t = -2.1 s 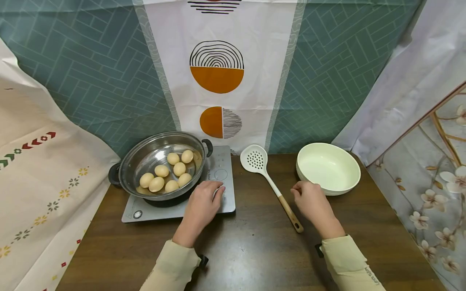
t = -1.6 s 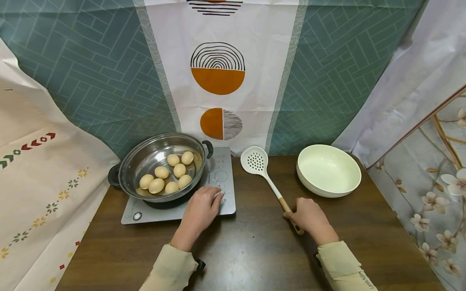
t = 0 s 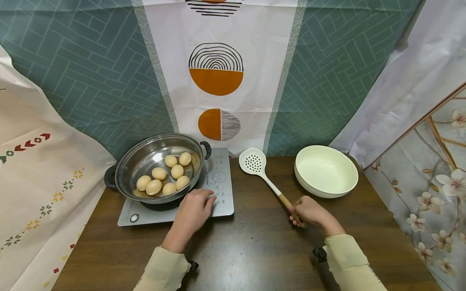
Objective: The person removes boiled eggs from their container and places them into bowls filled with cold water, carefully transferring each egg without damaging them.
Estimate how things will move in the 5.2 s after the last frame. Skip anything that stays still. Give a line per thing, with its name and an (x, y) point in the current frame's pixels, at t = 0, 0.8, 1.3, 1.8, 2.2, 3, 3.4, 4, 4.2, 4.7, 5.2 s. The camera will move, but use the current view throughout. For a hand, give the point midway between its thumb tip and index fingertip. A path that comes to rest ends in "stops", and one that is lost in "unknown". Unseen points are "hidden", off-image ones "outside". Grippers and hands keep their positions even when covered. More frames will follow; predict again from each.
white slotted spoon with wooden handle: (269, 183) (273, 175) (272, 161) (267, 150) (266, 147) (259, 143) (247, 140) (225, 137) (218, 137) (209, 143) (204, 143)
left hand: (212, 196) (205, 187) (140, 158) (100, 170) (106, 179) (106, 173) (106, 174) (112, 170) stops
right hand: (287, 211) (297, 205) (300, 192) (296, 179) (296, 177) (292, 169) (281, 163) (259, 155) (253, 155) (244, 156) (235, 154)

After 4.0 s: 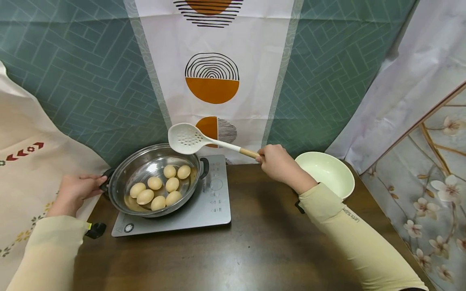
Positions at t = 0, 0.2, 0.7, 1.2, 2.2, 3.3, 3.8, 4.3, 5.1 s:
white slotted spoon with wooden handle: (221, 144) (214, 144) (205, 150) (201, 150) (195, 164) (190, 176) (190, 176) (189, 181) (192, 177)
light brown egg: (170, 171) (170, 171) (170, 171) (170, 171) (165, 182) (156, 195) (153, 193) (152, 195) (157, 190)
light brown egg: (184, 171) (184, 171) (184, 171) (184, 171) (188, 182) stops
right hand: (255, 162) (249, 162) (240, 163) (231, 161) (225, 168) (218, 175) (219, 178) (216, 179) (221, 177)

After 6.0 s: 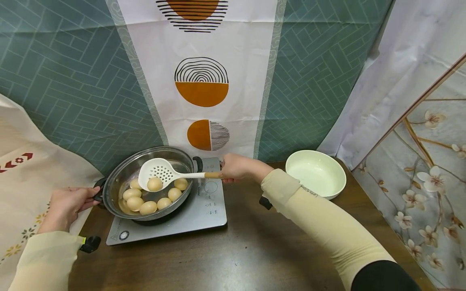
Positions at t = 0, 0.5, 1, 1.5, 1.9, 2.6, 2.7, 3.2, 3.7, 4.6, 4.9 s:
white slotted spoon with wooden handle: (189, 175) (205, 165) (237, 158) (271, 158) (290, 162) (322, 164) (327, 164) (339, 171) (338, 178) (337, 179) (333, 177)
light brown egg: (155, 184) (173, 169) (205, 158) (239, 153) (258, 154) (288, 153) (293, 153) (306, 160) (304, 167) (302, 170) (295, 174)
right hand: (219, 179) (238, 172) (270, 169) (303, 173) (323, 180) (356, 184) (360, 184) (373, 194) (371, 200) (367, 202) (361, 200)

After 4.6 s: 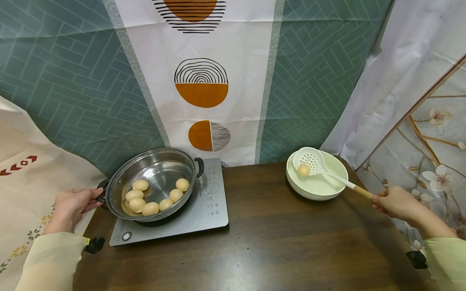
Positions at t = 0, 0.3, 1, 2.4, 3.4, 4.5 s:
white slotted spoon with wooden handle: (339, 179) (336, 177) (336, 175) (265, 144) (203, 148) (193, 167)
light brown egg: (304, 170) (296, 174) (302, 180) stops
right hand: (371, 202) (365, 200) (366, 199) (302, 164) (239, 161) (220, 165)

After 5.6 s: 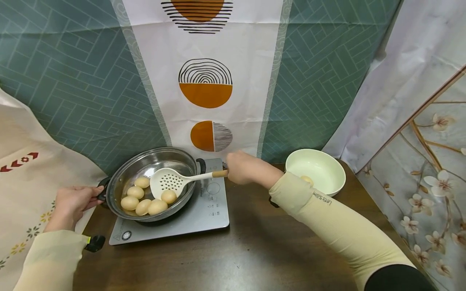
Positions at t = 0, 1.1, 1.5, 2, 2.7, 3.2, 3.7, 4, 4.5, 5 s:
white slotted spoon with wooden handle: (197, 177) (201, 173) (209, 168) (228, 160) (266, 158) (262, 157) (213, 159) (200, 164) (202, 165) (193, 181)
right hand: (228, 175) (234, 177) (241, 175) (261, 170) (299, 174) (296, 174) (249, 170) (234, 174) (230, 171) (225, 180)

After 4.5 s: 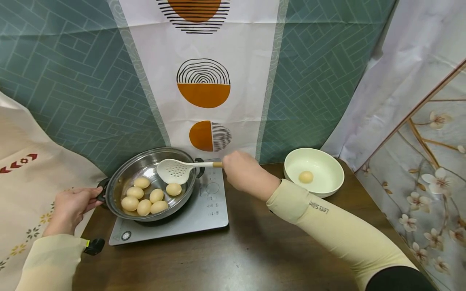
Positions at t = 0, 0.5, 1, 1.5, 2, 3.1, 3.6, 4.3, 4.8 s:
white slotted spoon with wooden handle: (200, 165) (192, 181) (191, 182) (192, 179) (197, 175) (236, 160) (263, 160) (296, 162) (321, 167)
light brown egg: (173, 189) (165, 199) (158, 193) (156, 188) (161, 180) (200, 157) (228, 152) (261, 150) (287, 151)
right hand: (228, 171) (223, 180) (222, 185) (223, 183) (229, 181) (271, 173) (297, 177) (330, 182) (351, 189)

